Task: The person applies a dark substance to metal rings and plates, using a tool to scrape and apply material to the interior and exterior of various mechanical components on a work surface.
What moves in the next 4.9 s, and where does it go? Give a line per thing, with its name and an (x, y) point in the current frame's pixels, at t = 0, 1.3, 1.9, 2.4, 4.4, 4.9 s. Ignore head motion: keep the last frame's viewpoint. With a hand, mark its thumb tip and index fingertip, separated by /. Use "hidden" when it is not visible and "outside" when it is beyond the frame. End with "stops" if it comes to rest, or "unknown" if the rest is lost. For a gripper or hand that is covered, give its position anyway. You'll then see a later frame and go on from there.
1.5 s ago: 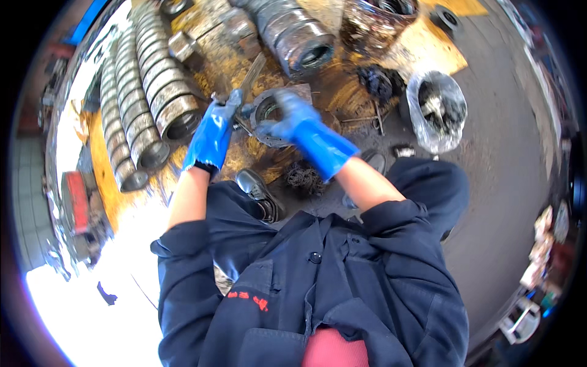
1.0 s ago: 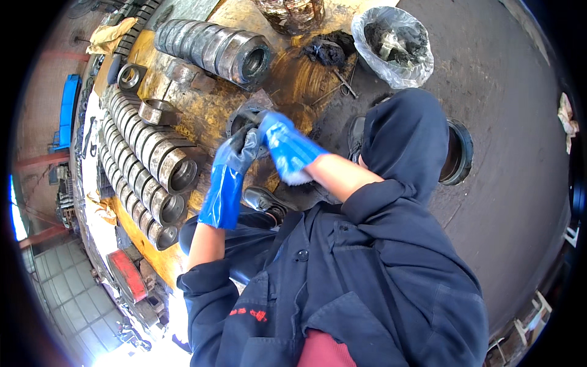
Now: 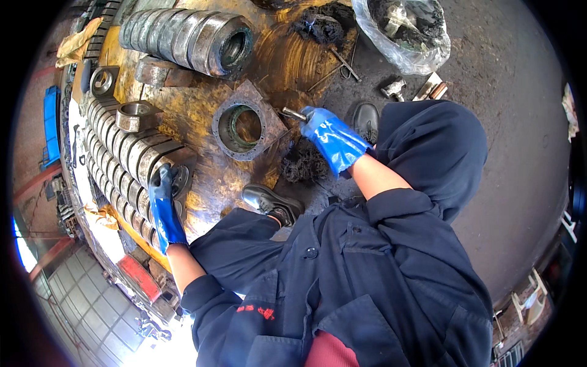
flat metal scraper with crossbar handle: (301, 117) (358, 31) (284, 58) (294, 133) (255, 97) (258, 86)
left hand: (165, 169)/(169, 166) (168, 164)/(164, 161) (136, 171)/(137, 164) (142, 173)/(140, 166) (157, 164)/(155, 159) (155, 164)/(155, 161)
right hand: (302, 126)/(300, 119) (372, 40)/(363, 37) (302, 74)/(296, 77) (321, 141)/(309, 132) (270, 96)/(274, 91) (273, 85)/(278, 73)

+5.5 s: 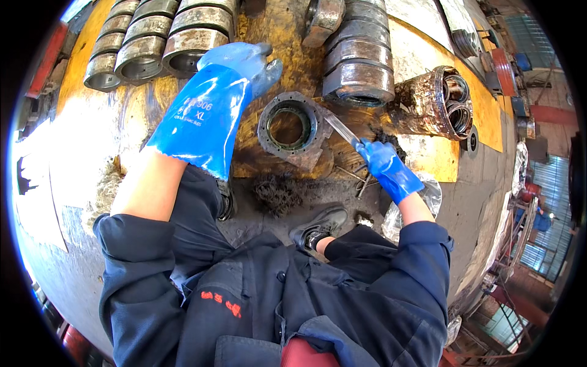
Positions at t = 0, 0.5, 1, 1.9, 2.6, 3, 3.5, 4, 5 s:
flat metal scraper with crossbar handle: (346, 132) (308, 147) (269, 146) (285, 147) (278, 152) (256, 146) (261, 134) (267, 120) (291, 108)
left hand: (274, 63)/(264, 47) (258, 64)/(241, 40) (249, 64)/(238, 55) (247, 70)/(245, 70) (253, 67)/(254, 64) (234, 50)/(218, 35) (254, 52)/(241, 41) (253, 52)/(239, 37) (255, 54)/(244, 39)
right hand: (364, 152)/(355, 140) (339, 165)/(323, 153) (280, 152)/(284, 152) (307, 164)/(298, 154) (290, 171)/(294, 163) (259, 153)/(275, 156) (257, 139)/(265, 144) (264, 137)/(269, 132) (274, 121)/(279, 122)

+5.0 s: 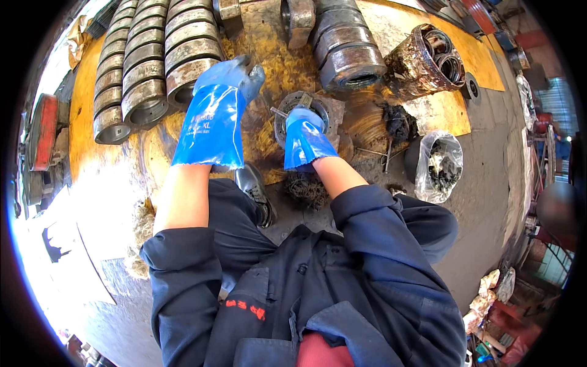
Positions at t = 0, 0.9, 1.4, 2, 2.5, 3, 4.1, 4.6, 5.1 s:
flat metal scraper with crossbar handle: (301, 106) (464, 188) (415, 221) (454, 114) (305, 154) (333, 117) (291, 107) (301, 138) (409, 124)
left hand: (257, 66)/(242, 57) (274, 68)/(261, 58) unknown
right hand: (290, 122)/(295, 122) (467, 190)/(462, 188) (426, 220)/(422, 214) (481, 142)/(476, 137) (318, 170)/(324, 165) (337, 115)/(335, 121) (297, 112)/(296, 108) (311, 134)/(306, 131) (435, 136)/(429, 126)

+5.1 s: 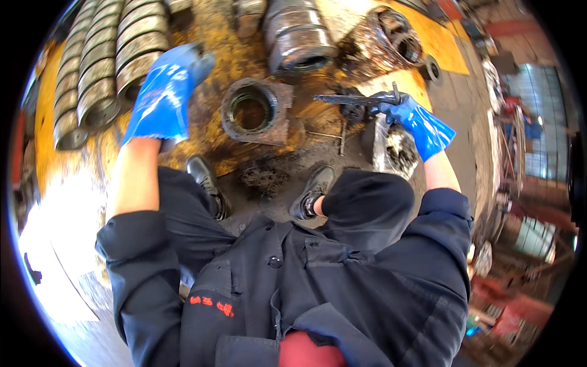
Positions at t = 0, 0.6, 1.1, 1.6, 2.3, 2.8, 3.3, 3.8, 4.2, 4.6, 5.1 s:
flat metal scraper with crossbar handle: (353, 100) (398, 167) (401, 143) (260, 90) (269, 90) (268, 103) (285, 112) (407, 140) (386, 137) (345, 95) (260, 109)
left hand: (208, 54)/(197, 52) (203, 60)/(193, 55) (208, 57)/(197, 54) (190, 60)/(178, 63) (190, 64)/(182, 62) (183, 56)/(174, 56) (213, 56)/(198, 62) (205, 61)/(195, 51) (194, 65)/(183, 55) (199, 58)/(186, 53) (203, 60)/(190, 54)
right hand: (382, 110)/(375, 100) (399, 175)/(400, 172) (407, 153)/(406, 150) (265, 92)/(263, 87) (276, 96)/(279, 94) (267, 111)/(270, 111) (312, 94)/(307, 100) (419, 138)/(414, 139) (386, 135)/(382, 139) (363, 88)/(357, 94) (268, 112)/(275, 116)

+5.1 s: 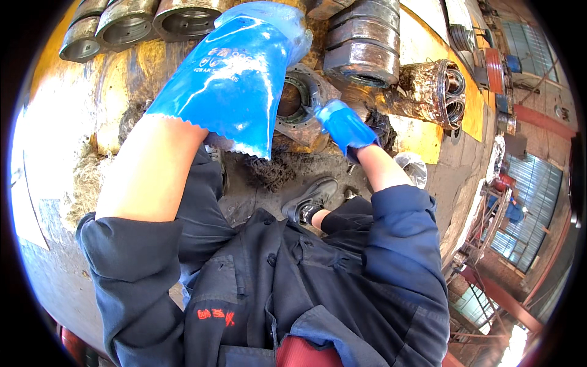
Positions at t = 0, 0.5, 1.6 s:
flat metal scraper with crossbar handle: (314, 106) (302, 101) (320, 85)
left hand: (304, 33)/(285, 15) (307, 25)/(294, 13) (305, 20)/(289, 24)
right hand: (321, 114)/(324, 120) (298, 119)/(293, 118) (324, 77)/(314, 80)

